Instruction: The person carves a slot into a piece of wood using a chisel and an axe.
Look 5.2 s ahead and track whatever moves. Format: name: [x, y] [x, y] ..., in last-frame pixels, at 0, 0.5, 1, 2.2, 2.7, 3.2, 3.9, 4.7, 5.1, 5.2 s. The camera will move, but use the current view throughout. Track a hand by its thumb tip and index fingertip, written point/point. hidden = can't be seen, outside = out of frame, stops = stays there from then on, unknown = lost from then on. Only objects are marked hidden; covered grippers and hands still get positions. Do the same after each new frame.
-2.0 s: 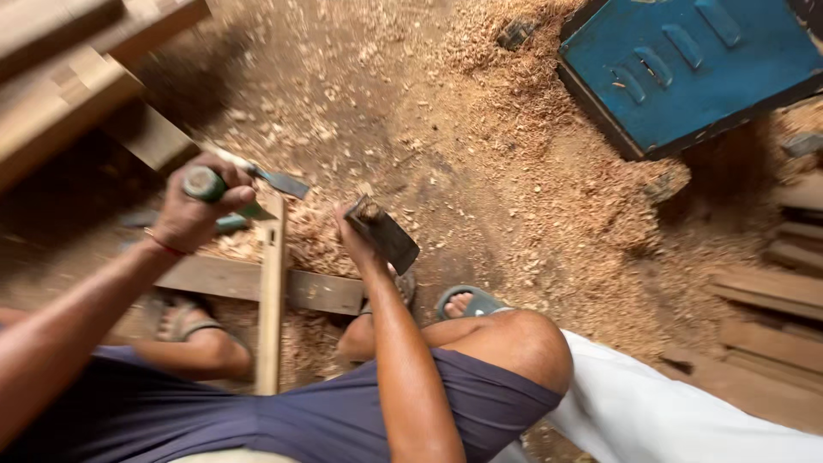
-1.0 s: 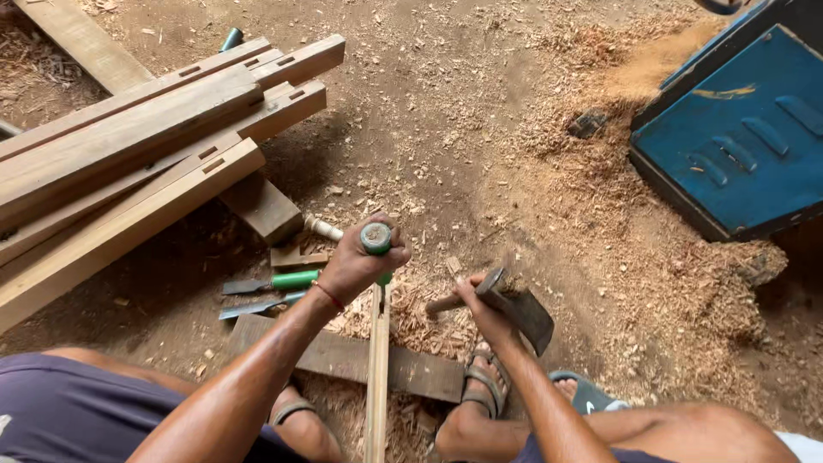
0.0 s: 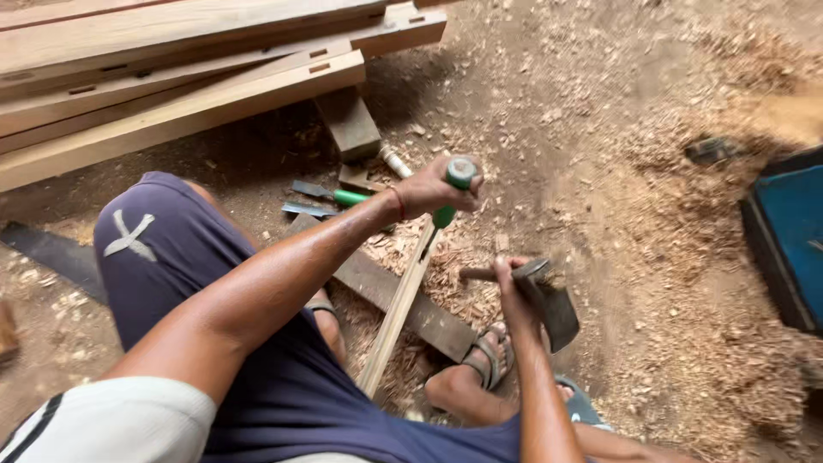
green-handled chisel: [445, 212] [446, 221] [444, 222] [453, 237] [445, 237] [449, 240] [453, 236] [435, 201] stops
axe with wooden handle: [534, 286] [523, 274] [526, 279] [522, 218] [519, 245] [526, 247] [577, 214] [544, 273] [543, 265] [544, 262]
left hand: [470, 202]/[472, 182] [478, 227]/[476, 211] [475, 223]/[472, 209] [477, 258]/[477, 239] [477, 259]/[478, 235] [476, 261]/[479, 236] [481, 256]/[470, 245] [472, 209]/[452, 206] [474, 218]/[456, 213] [472, 216]/[455, 211]
right hand: [496, 261]/[496, 264] [485, 255]/[489, 260] [480, 256]/[486, 261] [515, 244]/[523, 247] [512, 250]/[513, 251] [526, 252]/[528, 246] [541, 235]/[547, 230] [485, 250]/[492, 255] [498, 248]/[496, 255] [500, 246]/[498, 253]

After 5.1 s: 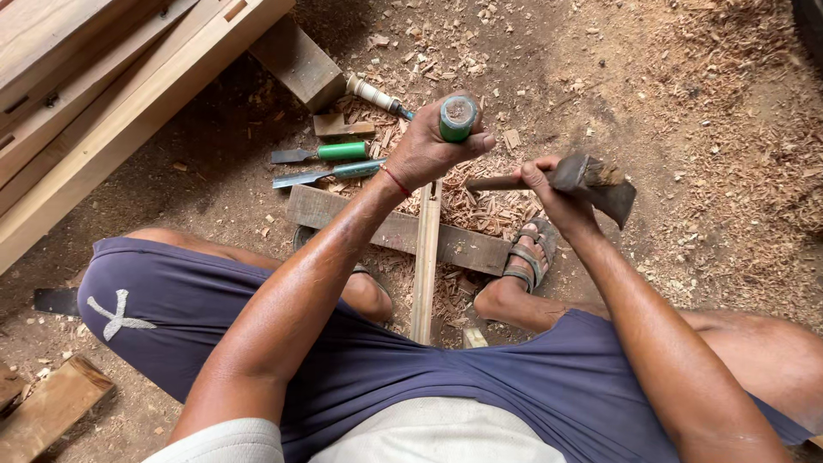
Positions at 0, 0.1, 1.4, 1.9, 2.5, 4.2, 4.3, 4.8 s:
green-handled chisel: [450, 136] [448, 134] [458, 108] [452, 110] [459, 118] [475, 154] stops
axe with wooden handle: [576, 181] [577, 177] [572, 185] [570, 186] [632, 114] [780, 152] [555, 144] [593, 173]
left hand: [494, 143]/[471, 140] [491, 141]/[469, 138] [496, 83]/[485, 61] [487, 86]/[477, 65] [494, 120]/[486, 103] [502, 175]/[506, 150] [501, 178]/[506, 157] [502, 179]/[500, 165]
right hand: [522, 169]/[518, 176] [524, 166]/[521, 173] [514, 178]/[516, 180] [510, 180]/[512, 180] [554, 147]/[569, 125] [664, 123]/[668, 130] [574, 153]/[577, 151] [571, 163]/[566, 163]

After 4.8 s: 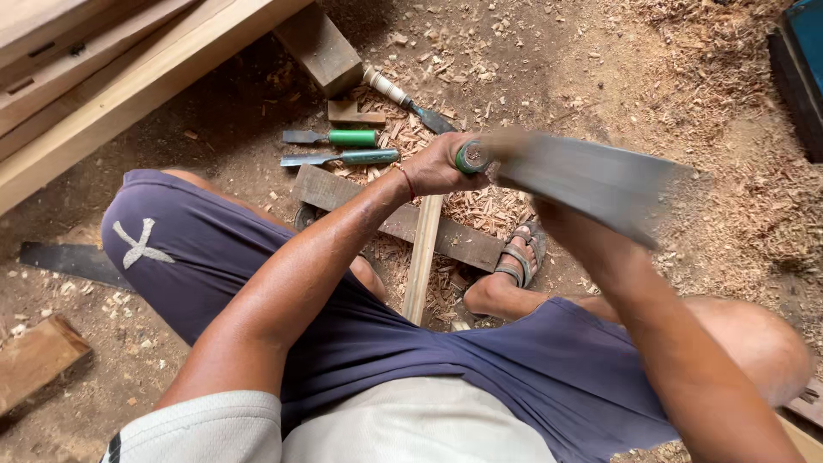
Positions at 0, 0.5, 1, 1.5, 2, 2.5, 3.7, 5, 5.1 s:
green-handled chisel: [463, 161] [453, 162] [450, 134] [412, 96] [452, 209] [449, 227] [444, 213] [437, 182] [441, 183]
axe with wooden handle: [566, 180] [559, 182] [578, 192] [540, 203] [541, 198] [548, 198] [568, 201] [534, 189] [563, 199]
left hand: [484, 184]/[483, 170] [479, 183]/[478, 166] [493, 134]/[467, 134] [428, 118]/[427, 84] [473, 240]/[472, 221] [464, 263]/[466, 241] [461, 248]/[461, 225] [451, 200]/[451, 197] [452, 199]/[449, 193]
right hand: [547, 169]/[543, 169] [532, 172]/[532, 177] [509, 168]/[519, 163] [490, 184]/[493, 187] [487, 185]/[490, 187] [492, 185]/[495, 187] [510, 196]/[523, 183] [518, 193]/[521, 194] [521, 195]/[522, 198]

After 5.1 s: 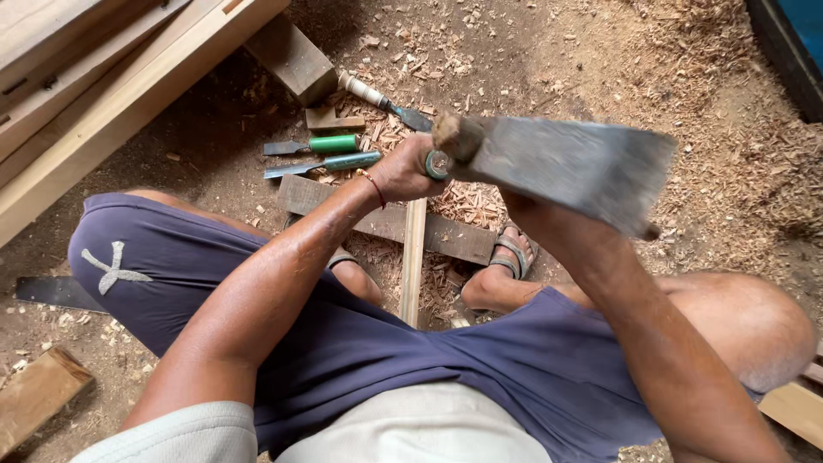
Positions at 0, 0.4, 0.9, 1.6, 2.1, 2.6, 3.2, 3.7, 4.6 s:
green-handled chisel: [435, 167] [430, 164] [418, 169] [413, 86] [397, 104] [399, 112] [402, 120] [437, 140] [436, 158]
axe with wooden handle: [547, 165] [517, 179] [515, 192] [551, 160] [531, 166] [526, 170] [516, 176] [560, 136] [537, 177]
left hand: [447, 182]/[443, 176] [450, 183]/[455, 172] [448, 186]/[446, 168] [445, 76]/[432, 77] [411, 128]/[413, 101] [413, 135]/[414, 108] [415, 142]/[413, 124] [437, 168]/[450, 155] [445, 178]/[463, 160]
right hand: [507, 166]/[509, 169] [499, 162]/[502, 171] [495, 171]/[495, 164] [493, 149]/[506, 153] [480, 153]/[486, 162] [472, 158]/[478, 166] [460, 173]/[469, 178] [495, 152]/[502, 128] [492, 163]/[503, 163]

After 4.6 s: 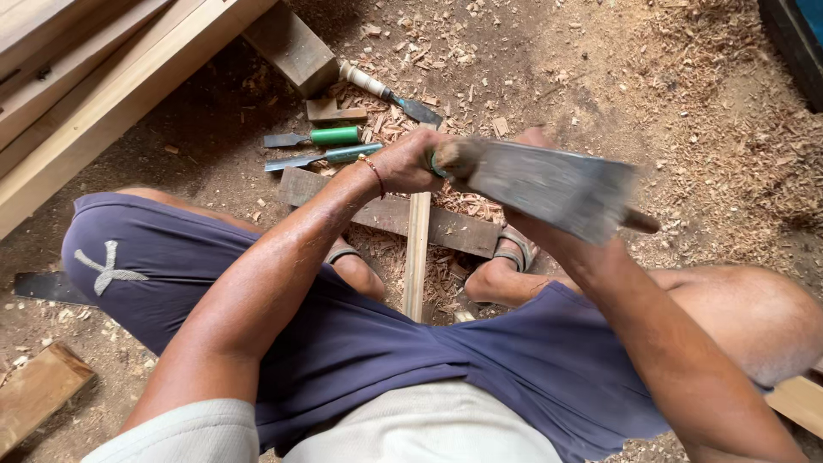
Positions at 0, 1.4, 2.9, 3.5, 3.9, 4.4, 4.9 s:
green-handled chisel: [433, 162] [393, 75] [396, 112] [392, 111] [398, 116] [399, 120] [437, 164]
axe with wooden handle: [540, 185] [544, 161] [531, 174] [534, 170] [530, 165] [528, 168] [595, 186]
left hand: [444, 183]/[462, 164] [425, 67]/[415, 70] [413, 132]/[413, 110] [406, 132]/[407, 110] [410, 142]/[412, 118] [416, 143]/[415, 125] [446, 185]/[456, 163]
right hand: [492, 170]/[504, 170] [485, 150]/[494, 156] [472, 170]/[481, 175] [473, 167]/[480, 174] [466, 166]/[477, 173] [465, 172]/[473, 174] [501, 164]/[518, 156]

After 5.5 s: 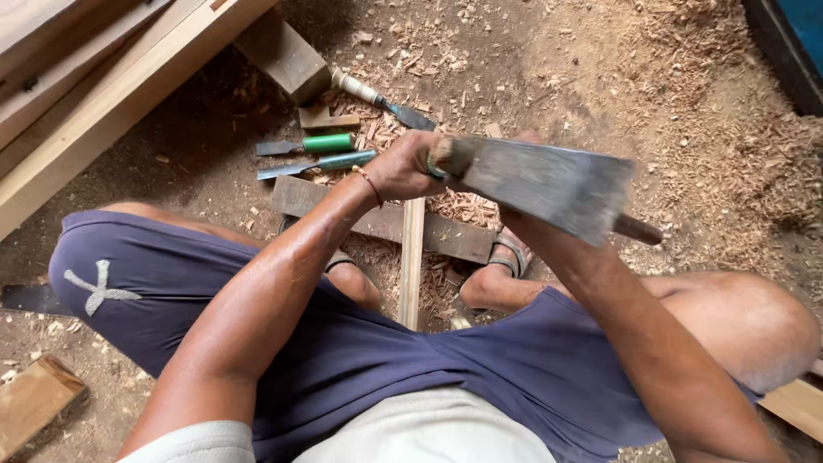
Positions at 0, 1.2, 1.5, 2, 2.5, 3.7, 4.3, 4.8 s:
green-handled chisel: [431, 165] [429, 103] [454, 135] [476, 146] [478, 150] [492, 161] [475, 173] [452, 165]
axe with wooden handle: [540, 185] [566, 165] [561, 172] [562, 174] [561, 176] [672, 160] [571, 176] [557, 171]
left hand: [465, 192]/[473, 170] [460, 123]/[453, 101] [457, 160]/[484, 130] [504, 175]/[510, 135] [504, 177]/[512, 131] [483, 182]/[527, 151] [471, 188]/[484, 175] [452, 190]/[463, 176]
right hand: [496, 176]/[496, 168] [505, 153]/[508, 160] [505, 163]/[511, 168] [501, 168]/[508, 172] [498, 170]/[505, 174] [563, 168]/[586, 143] [541, 180]/[543, 160] [531, 175]/[535, 165]

